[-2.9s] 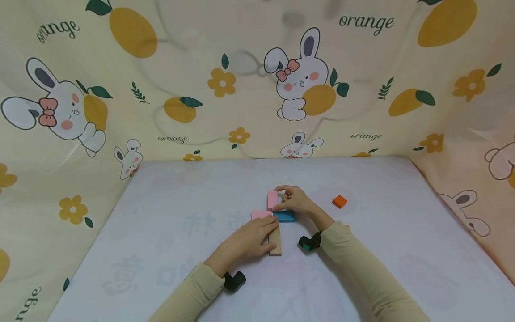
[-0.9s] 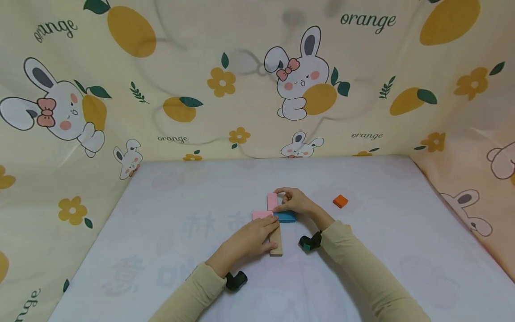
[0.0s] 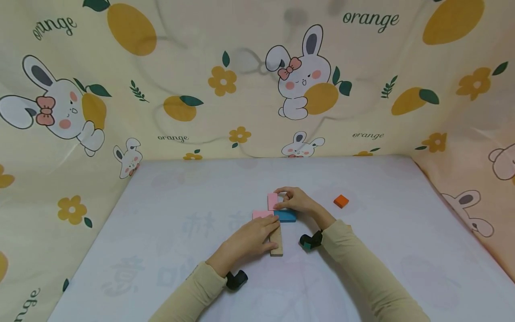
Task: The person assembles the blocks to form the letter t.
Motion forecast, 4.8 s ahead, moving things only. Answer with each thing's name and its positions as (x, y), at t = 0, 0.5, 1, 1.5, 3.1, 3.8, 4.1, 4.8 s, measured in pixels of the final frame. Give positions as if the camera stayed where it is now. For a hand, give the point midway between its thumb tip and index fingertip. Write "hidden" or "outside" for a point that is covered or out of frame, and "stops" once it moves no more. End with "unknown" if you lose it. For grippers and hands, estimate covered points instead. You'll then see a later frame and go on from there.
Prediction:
right hand: (281, 200) (281, 200) (281, 200) (282, 199) (298, 194) (307, 194) (311, 195) (322, 196)

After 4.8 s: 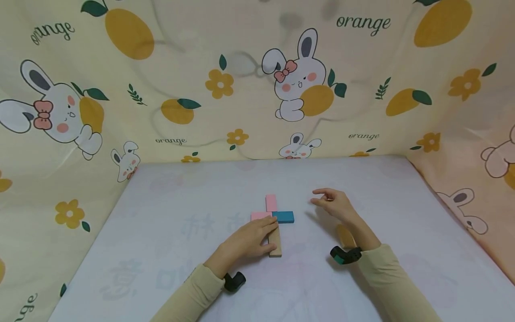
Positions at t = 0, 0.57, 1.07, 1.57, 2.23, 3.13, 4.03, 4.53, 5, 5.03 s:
right hand: (319, 196) (327, 195) (334, 195) (342, 197) (347, 200) (348, 202) (349, 204) (348, 203) stops

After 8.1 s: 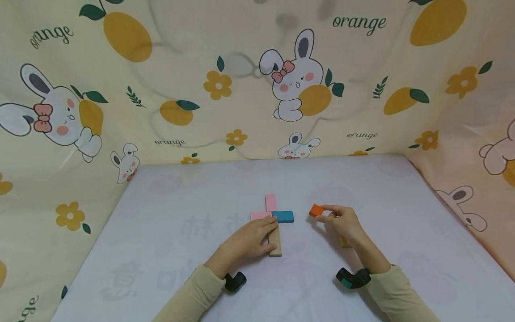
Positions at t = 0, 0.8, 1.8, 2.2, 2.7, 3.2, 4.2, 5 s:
orange square block: (316, 211) (311, 215) (307, 219) (305, 221) (303, 225) (302, 228) (297, 235) (293, 243)
right hand: (326, 212) (321, 216) (316, 220) (314, 222) (312, 226) (311, 229) (306, 234) (302, 243)

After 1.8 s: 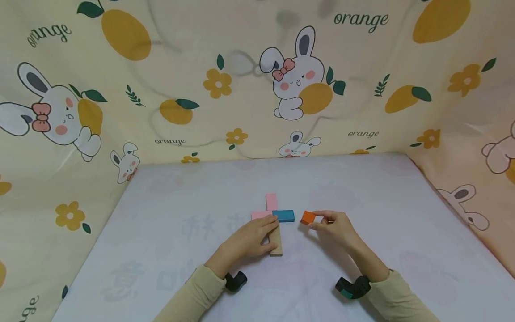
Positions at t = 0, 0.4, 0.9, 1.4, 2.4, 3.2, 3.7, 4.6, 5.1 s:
orange square block: (308, 218) (306, 220) (304, 225) (302, 228) (298, 234) (294, 243) (293, 244) (292, 249) (294, 253)
right hand: (317, 219) (315, 221) (313, 225) (311, 228) (307, 234) (303, 243) (302, 245) (301, 250) (302, 253)

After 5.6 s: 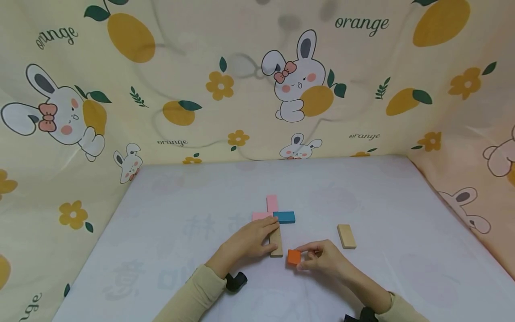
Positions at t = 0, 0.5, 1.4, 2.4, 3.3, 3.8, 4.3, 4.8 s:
right hand: (303, 258) (302, 262) (300, 266) (299, 268) (297, 268) (294, 267) stops

